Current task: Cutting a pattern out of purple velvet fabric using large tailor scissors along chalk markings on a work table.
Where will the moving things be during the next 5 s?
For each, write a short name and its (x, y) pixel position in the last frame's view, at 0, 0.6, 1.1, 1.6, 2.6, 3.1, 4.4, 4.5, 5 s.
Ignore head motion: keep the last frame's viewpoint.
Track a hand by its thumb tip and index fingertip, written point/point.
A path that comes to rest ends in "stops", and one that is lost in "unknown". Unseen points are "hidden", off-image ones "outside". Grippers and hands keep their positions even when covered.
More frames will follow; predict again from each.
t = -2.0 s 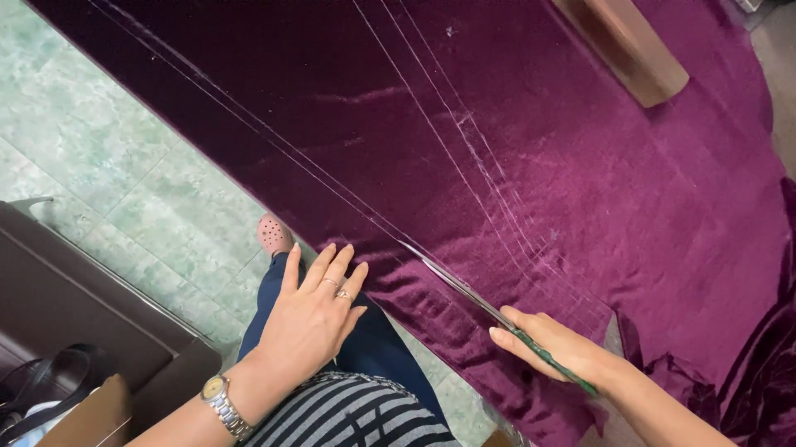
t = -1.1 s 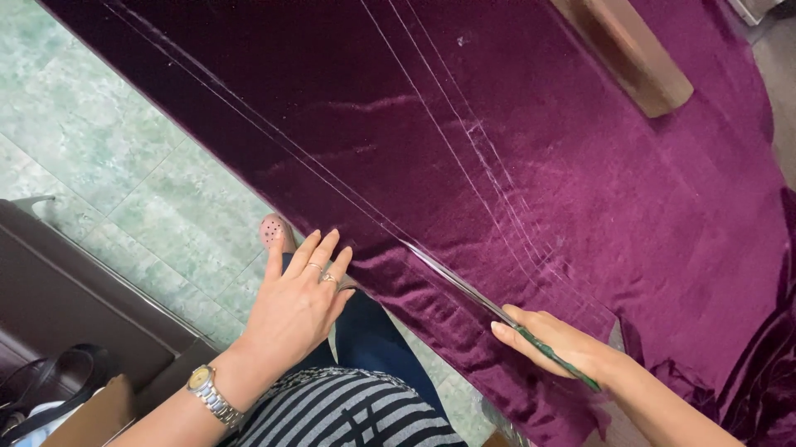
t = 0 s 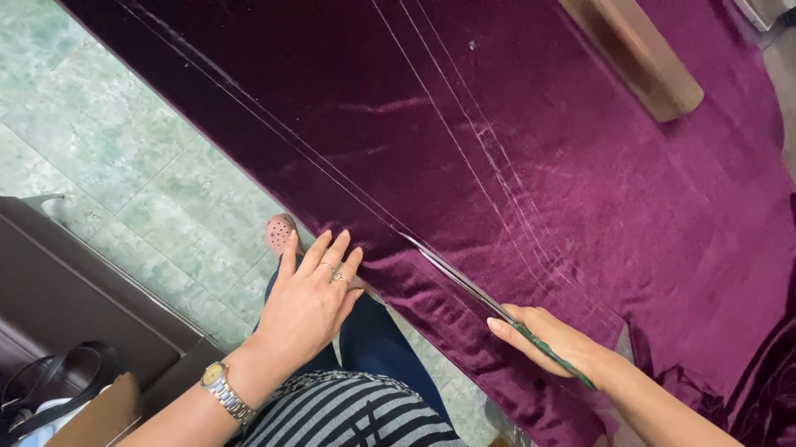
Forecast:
green-handled tailor scissors: (499, 310) (484, 299) (482, 299) (461, 281) (440, 264) (417, 247) (382, 219) (382, 218) (370, 207)
left hand: (361, 290)/(360, 249) (359, 290)/(355, 248) (357, 289)/(353, 249) (354, 290)/(352, 250) (286, 228)/(279, 187) (282, 227)/(275, 186) (277, 225)/(270, 189) (277, 224)/(270, 188) (196, 148)/(188, 108)
right hand: (490, 323)/(516, 337) (476, 312)/(498, 327) (473, 310)/(495, 326) (451, 293)/(479, 307) (428, 274)/(461, 288) (404, 258)/(434, 272) (368, 230)/(402, 244) (369, 230)/(403, 243) (355, 219)/(388, 232)

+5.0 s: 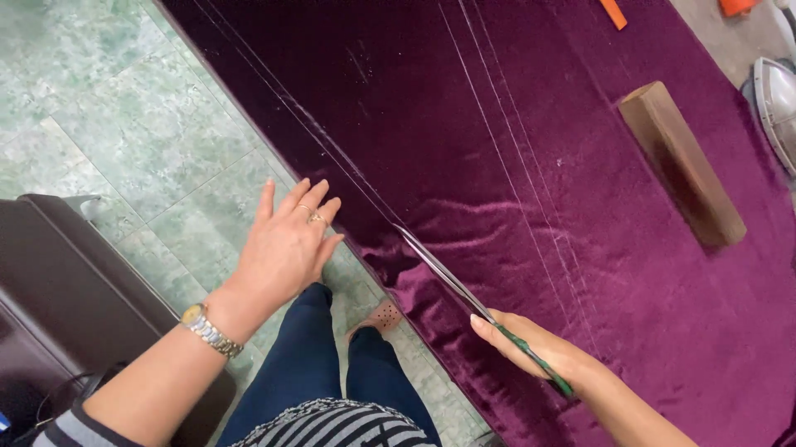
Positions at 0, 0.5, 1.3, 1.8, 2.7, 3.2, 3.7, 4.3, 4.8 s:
green-handled tailor scissors: (484, 312) (471, 303) (445, 280) (425, 258) (411, 236) (403, 225) (394, 215) (368, 186) (352, 170)
left hand: (340, 239)/(338, 203) (331, 233)/(330, 199) (322, 230)/(322, 193) (318, 227)/(316, 191) (265, 160)/(265, 124) (265, 159)/(266, 123) (263, 157)/(265, 123) (260, 152)/(256, 125) (258, 150)/(253, 125)
right hand: (471, 321)/(498, 337) (457, 311)/(491, 327) (432, 290)/(463, 305) (414, 271)/(430, 288) (398, 244)/(416, 264) (390, 236)/(411, 254) (379, 223)/(407, 242) (352, 195)/(382, 212) (338, 179)/(367, 199)

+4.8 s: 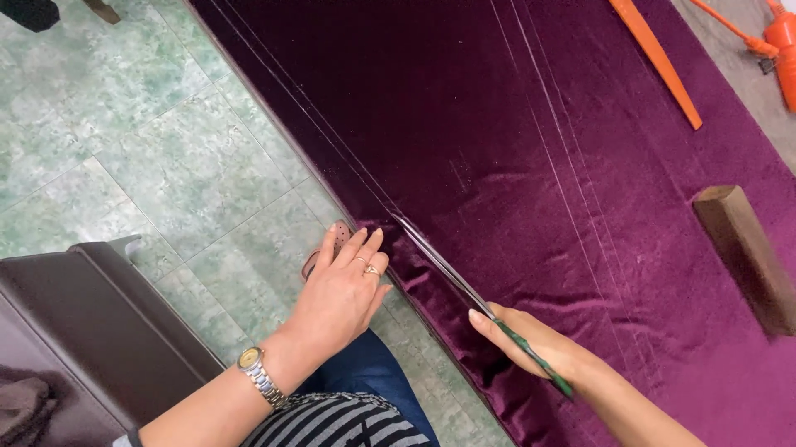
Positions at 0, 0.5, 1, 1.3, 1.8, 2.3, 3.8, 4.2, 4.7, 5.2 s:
green-handled tailor scissors: (483, 307) (478, 302) (459, 277) (456, 270) (443, 255) (445, 260) (429, 237) (420, 229) (421, 238) (403, 215)
left hand: (391, 286)/(384, 257) (374, 264)/(373, 232) (330, 196)/(329, 171) (329, 194)/(329, 166) (324, 194)/(321, 165) (323, 190)/(319, 164) (265, 145)/(281, 110) (267, 145)/(281, 113) (265, 142)/(279, 109) (266, 139)/(273, 108)
right hand: (471, 318)/(499, 337) (464, 313)/(497, 334) (446, 286)/(473, 302) (443, 282)/(473, 301) (432, 267)/(454, 287) (432, 271)/(462, 286) (419, 239)/(435, 270) (409, 232)/(427, 262) (405, 232)/(424, 267) (389, 215)/(410, 249)

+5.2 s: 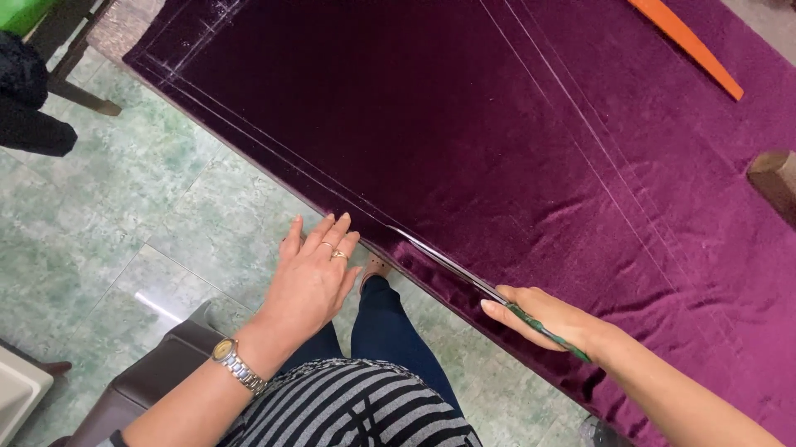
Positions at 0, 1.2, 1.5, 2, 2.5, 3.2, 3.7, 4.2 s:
green-handled tailor scissors: (493, 294) (478, 284) (458, 270) (460, 270) (436, 256) (417, 242) (419, 242) (399, 230)
left hand: (359, 267)/(355, 236) (327, 244)/(322, 210) (300, 225)/(295, 192) (299, 226)/(295, 193) (297, 224)/(293, 193) (291, 222)/(287, 197) (265, 203)/(260, 167) (243, 189)/(239, 156)
right hand: (482, 301)/(507, 322) (469, 286)/(495, 310) (451, 275)/(477, 297) (451, 274)/(478, 297) (427, 266)/(456, 287) (405, 250)/(436, 273) (401, 251)/(427, 264) (384, 239)/(414, 263)

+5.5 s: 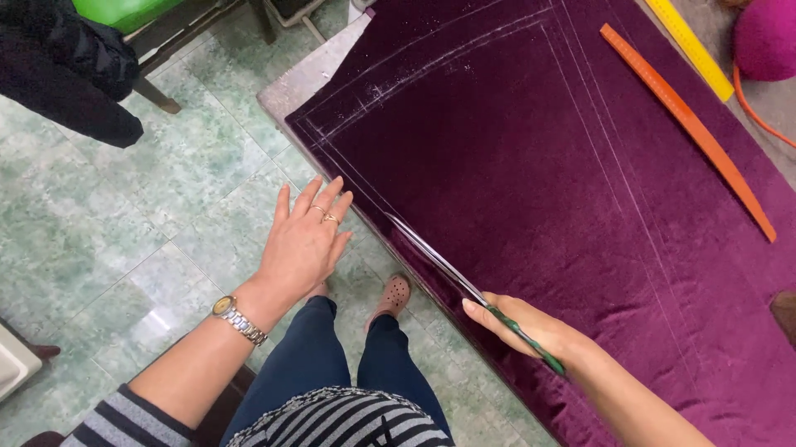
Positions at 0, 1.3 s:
green-handled tailor scissors: (475, 293) (448, 270)
left hand: (347, 236)/(348, 199) (328, 215)/(325, 175)
right hand: (465, 302)/(479, 325) (435, 281)/(459, 298)

